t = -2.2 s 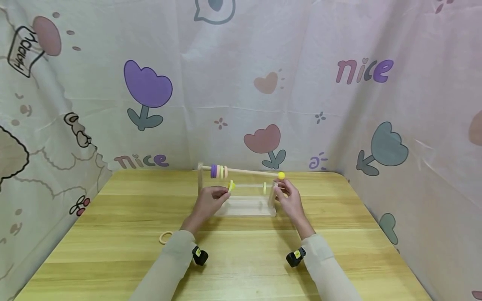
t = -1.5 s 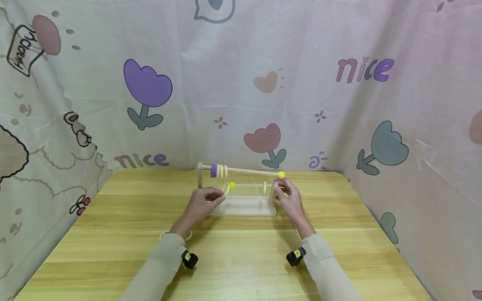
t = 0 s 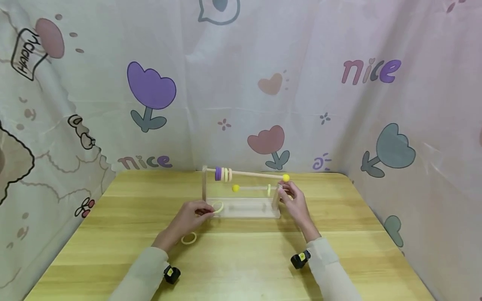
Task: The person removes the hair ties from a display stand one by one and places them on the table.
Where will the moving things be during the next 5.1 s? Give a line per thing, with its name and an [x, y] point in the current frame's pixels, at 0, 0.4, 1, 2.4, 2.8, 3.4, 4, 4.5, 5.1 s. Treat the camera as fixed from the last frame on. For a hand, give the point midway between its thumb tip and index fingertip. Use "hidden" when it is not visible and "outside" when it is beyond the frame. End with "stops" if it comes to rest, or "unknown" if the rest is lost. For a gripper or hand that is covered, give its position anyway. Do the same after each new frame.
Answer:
yellow hair tie: [217, 207] [213, 212] [210, 220] [206, 234] [206, 236] [203, 239] stops
left hand: [209, 217] [204, 222] [199, 230] [195, 242] [195, 244] [193, 247] [204, 231] [229, 220] [246, 210]

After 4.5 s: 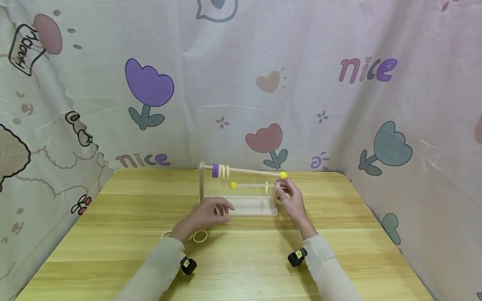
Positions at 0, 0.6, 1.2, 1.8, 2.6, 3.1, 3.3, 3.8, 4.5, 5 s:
yellow hair tie: [267, 187] [267, 187] [267, 187] [266, 191] [264, 190] [264, 189] [261, 190] [255, 188] [246, 187] [241, 189]
left hand: [227, 217] [243, 208] [260, 199] [260, 201] [258, 198] [257, 198] [256, 197] [250, 197] [241, 195] [235, 197]

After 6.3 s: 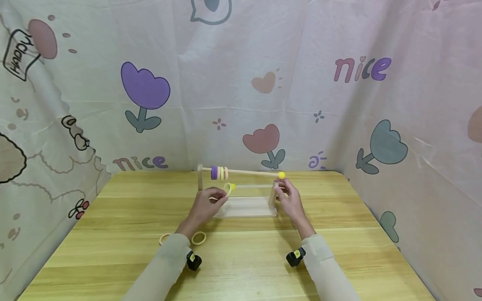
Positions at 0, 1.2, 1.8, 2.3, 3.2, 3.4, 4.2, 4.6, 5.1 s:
yellow hair tie: [227, 190] [224, 206] [221, 216] [220, 222] [219, 228] [219, 230] [217, 233] stops
left hand: [222, 199] [214, 217] [210, 226] [208, 231] [208, 237] [208, 238] [206, 241] stops

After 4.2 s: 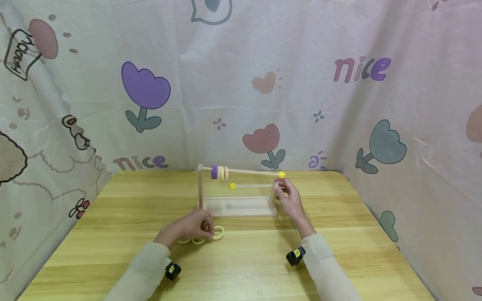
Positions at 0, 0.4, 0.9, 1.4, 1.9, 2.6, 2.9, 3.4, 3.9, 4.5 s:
left hand: [206, 240] [206, 242] [205, 242] [205, 242] [198, 221] [192, 171] [198, 167] stops

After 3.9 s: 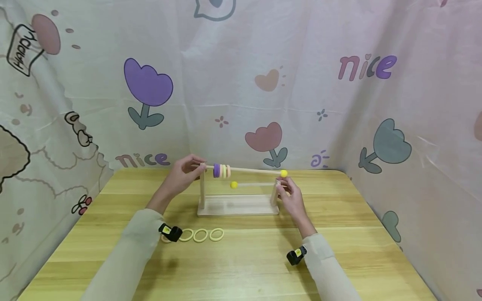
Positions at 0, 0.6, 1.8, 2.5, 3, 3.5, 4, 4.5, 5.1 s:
peach hair tie: [229, 171] [229, 171] [229, 171] [229, 171] [228, 171] [232, 175] [239, 175] [245, 174] [252, 174]
right hand: [273, 182] [273, 182] [264, 185] [232, 178] [223, 175] [226, 184] [235, 185] [241, 183] [247, 180]

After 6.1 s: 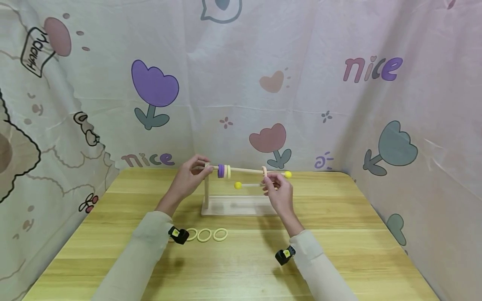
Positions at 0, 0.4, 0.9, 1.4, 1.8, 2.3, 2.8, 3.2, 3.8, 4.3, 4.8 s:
peach hair tie: [265, 173] [272, 174] [275, 174] [279, 174] [284, 174] [289, 175] [295, 176] [287, 180] [267, 190] [257, 198] [250, 208]
right hand: [260, 178] [267, 178] [271, 178] [275, 178] [280, 180] [287, 181] [292, 182] [285, 186] [265, 197] [257, 205] [249, 215]

